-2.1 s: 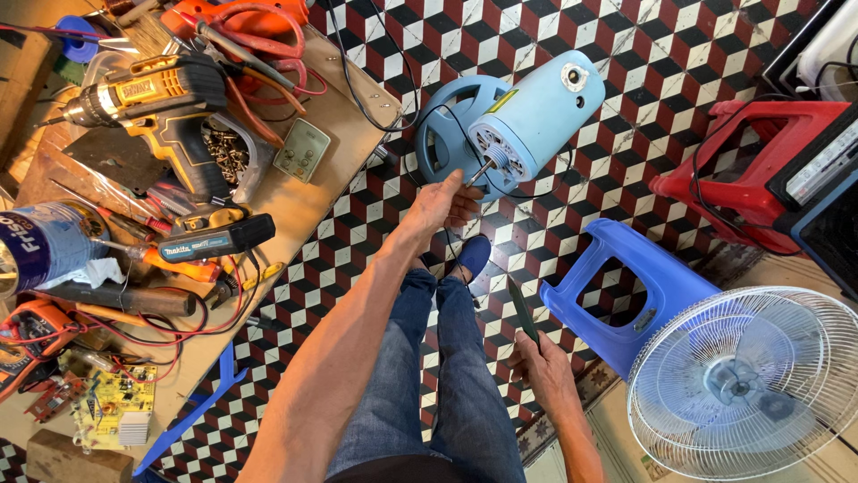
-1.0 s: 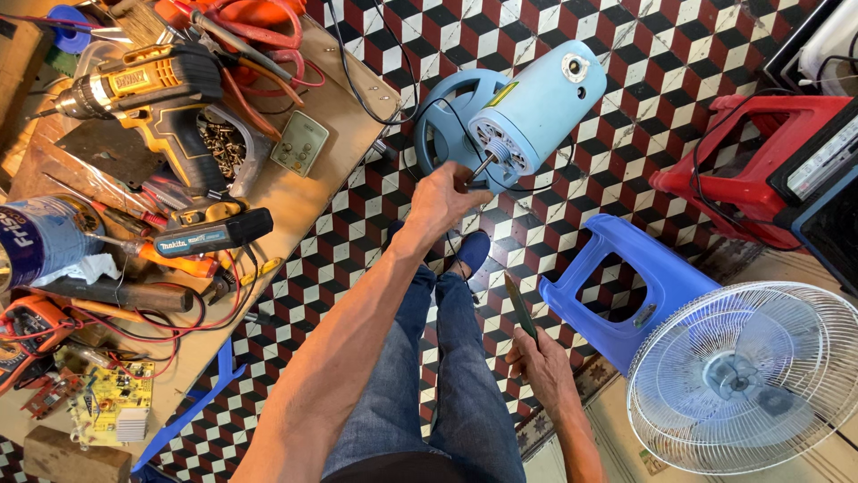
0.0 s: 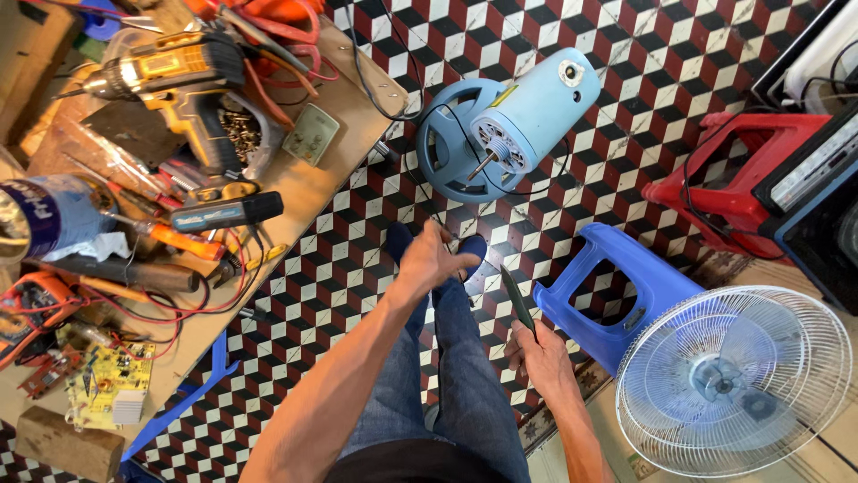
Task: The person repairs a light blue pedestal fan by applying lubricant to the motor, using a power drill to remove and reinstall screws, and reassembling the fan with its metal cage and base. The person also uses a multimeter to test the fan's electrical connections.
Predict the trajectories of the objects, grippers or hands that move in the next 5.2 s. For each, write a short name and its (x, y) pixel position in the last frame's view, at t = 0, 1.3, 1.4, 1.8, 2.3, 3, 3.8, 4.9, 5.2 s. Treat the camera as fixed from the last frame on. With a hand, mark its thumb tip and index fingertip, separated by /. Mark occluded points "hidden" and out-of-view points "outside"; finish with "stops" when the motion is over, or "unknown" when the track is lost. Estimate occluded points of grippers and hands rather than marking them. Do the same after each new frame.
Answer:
dark flat metal file: (519, 303) (158, 235) (145, 256) (52, 304) hidden hidden hidden hidden hidden
white wire rear fan grille with open hub: (731, 380) (731, 380) (731, 380) (731, 380) (731, 380) (731, 380) (731, 380) (649, 351) (583, 317)
white wire front fan grille with blue cap: (723, 381) (723, 381) (723, 381) (723, 381) (723, 381) (723, 381) (723, 381) (650, 351) (585, 318)
translucent plastic fan blade: (715, 378) (715, 378) (715, 378) (715, 378) (715, 378) (715, 378) (715, 378) outside (723, 458)
black plastic ring nut: (759, 405) (759, 405) (759, 405) (759, 405) (759, 405) (759, 405) (759, 405) (688, 366) (631, 319)
left hand: (476, 262)/(440, 238) (180, 263)/(173, 233) (164, 290)/(156, 259) (69, 342)/(155, 321) (288, 369)/(313, 325) (527, 385)/(521, 356) (705, 407)/(693, 373) (638, 398)/(634, 379) (555, 384)/(546, 356)
right hand: (518, 324)/(512, 341) (364, 378)/(370, 369) (358, 376)/(365, 365) (353, 383)/(358, 371) (468, 433)/(458, 410) outside/(643, 477) (741, 460)/(736, 463) outside outside

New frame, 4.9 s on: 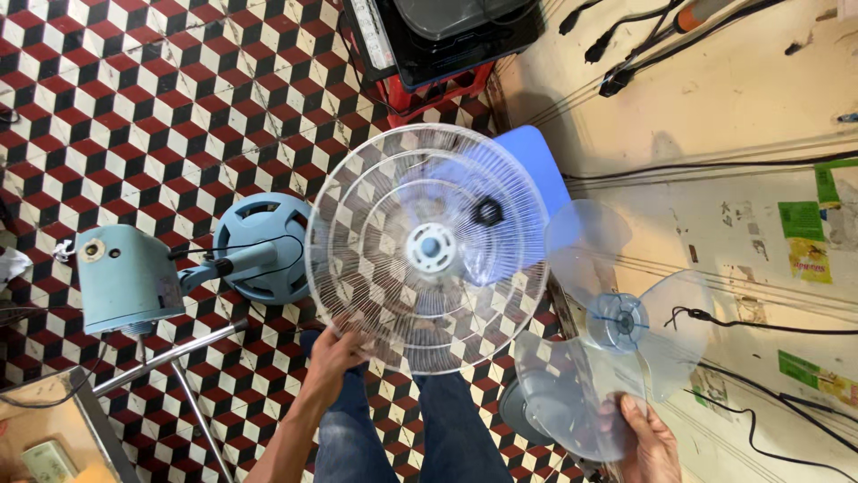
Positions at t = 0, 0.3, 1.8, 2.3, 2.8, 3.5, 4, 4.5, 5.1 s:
white wire rear fan grille with open hub: (429, 248) (339, 299) (250, 401) (231, 481) outside outside outside outside outside
white wire front fan grille with blue cap: (429, 248) (342, 297) (234, 420) outside outside outside outside outside outside
translucent plastic fan blade: (617, 322) (548, 252) (488, 237) stops
black plastic ring nut: (487, 212) (398, 244) (423, 240) hidden hidden outside hidden hidden hidden
left hand: (357, 335)/(357, 318) (275, 413)/(272, 391) outside outside outside outside outside outside outside
right hand: (627, 405)/(616, 398) (560, 318)/(555, 317) (323, 340)/(291, 372) (256, 378)/(272, 356) outside outside outside outside outside

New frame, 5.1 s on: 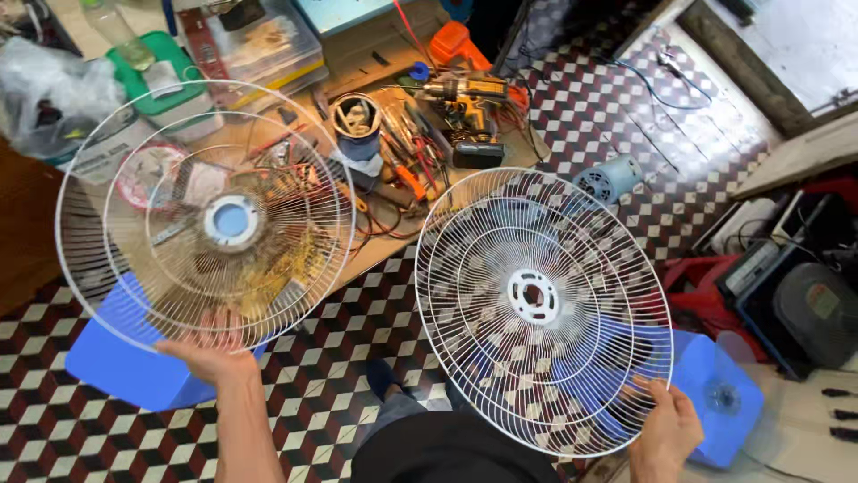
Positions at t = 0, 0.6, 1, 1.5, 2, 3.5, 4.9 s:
white wire rear fan grille with open hub: (535, 298) (528, 314) (530, 340) (569, 332) (676, 334) (700, 293) (700, 293)
white wire front fan grille with blue cap: (228, 220) (219, 193) (246, 185) (304, 192) hidden hidden hidden
left hand: (158, 350)/(185, 322) (170, 316)/(192, 289) (220, 264)/(236, 258) (409, 269)/(403, 271) (627, 280)/(614, 291) (625, 292)/(614, 289) (607, 207)/(607, 168)
right hand: (655, 384)/(656, 379) (635, 391)/(641, 389) (629, 412)/(641, 413) (648, 425)/(659, 431) (696, 444)/(702, 454) (694, 313)/(678, 315) (578, 215)/(574, 220)

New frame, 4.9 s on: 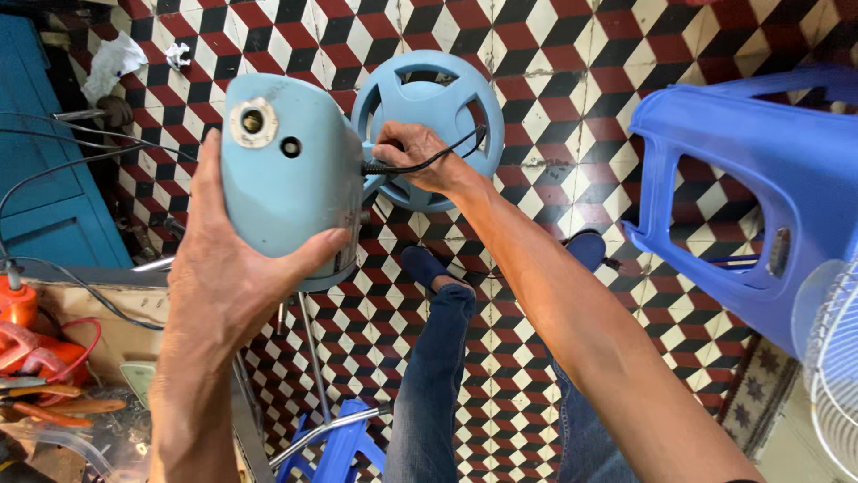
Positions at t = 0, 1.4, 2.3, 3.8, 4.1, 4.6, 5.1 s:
light blue pedestal fan body: (351, 164) (344, 165) (330, 181) (230, 231) outside hidden hidden
left hand: (333, 241)/(201, 137) (201, 217)/(219, 204) (380, 193)/(367, 181) (337, 268)/(321, 243) outside unknown
right hand: (375, 151)/(386, 156) (402, 261)/(398, 257) (384, 184)/(380, 156) (361, 271)/(347, 221) outside unknown

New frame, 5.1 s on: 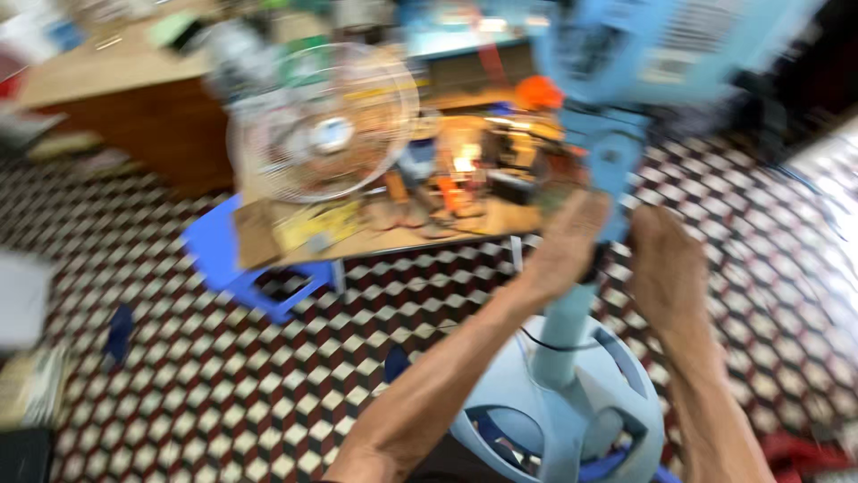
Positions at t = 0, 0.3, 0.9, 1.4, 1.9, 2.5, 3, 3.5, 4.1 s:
light blue pedestal fan body: (603, 174) (457, 167) (72, 163) outside outside outside outside outside outside
left hand: (594, 207)/(588, 189) (432, 199)/(457, 203) (113, 144)/(112, 154) outside outside outside outside outside outside
right hand: (627, 225)/(623, 221) (476, 184)/(481, 229) (175, 187)/(177, 197) (330, 181)/(332, 190) (224, 173)/(256, 138) (223, 174)/(248, 136) (316, 150)/(327, 160) (325, 148)/(327, 152) (310, 153)/(315, 169)

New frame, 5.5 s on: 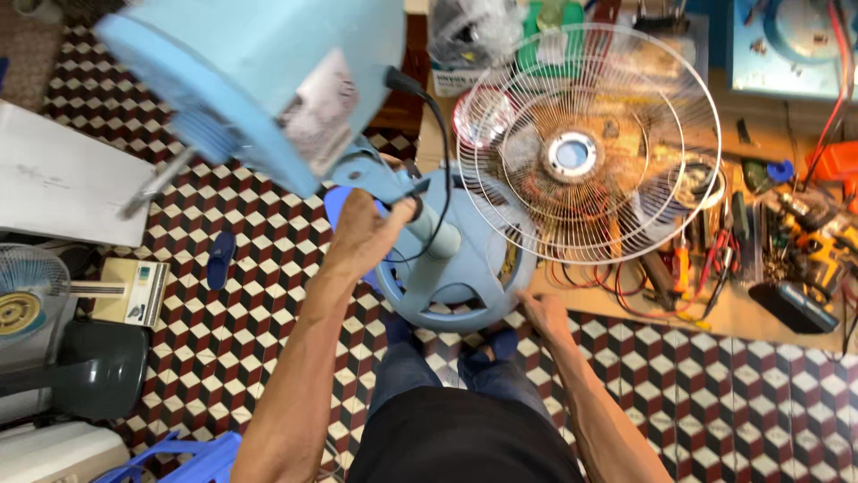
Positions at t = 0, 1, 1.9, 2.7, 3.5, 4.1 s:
light blue pedestal fan body: (369, 181) (361, 184) (385, 182) (390, 177) (383, 167) (371, 161)
left hand: (410, 207)/(402, 198) (351, 196)/(354, 167) (368, 192)/(366, 169) (404, 219)/(400, 193) (415, 187)/(404, 183) (407, 173)/(387, 171)
right hand: (520, 290)/(520, 306) (398, 180)/(396, 166) (435, 174)/(427, 174) (390, 237)/(413, 201) (394, 229)/(413, 192) (393, 226)/(415, 179)

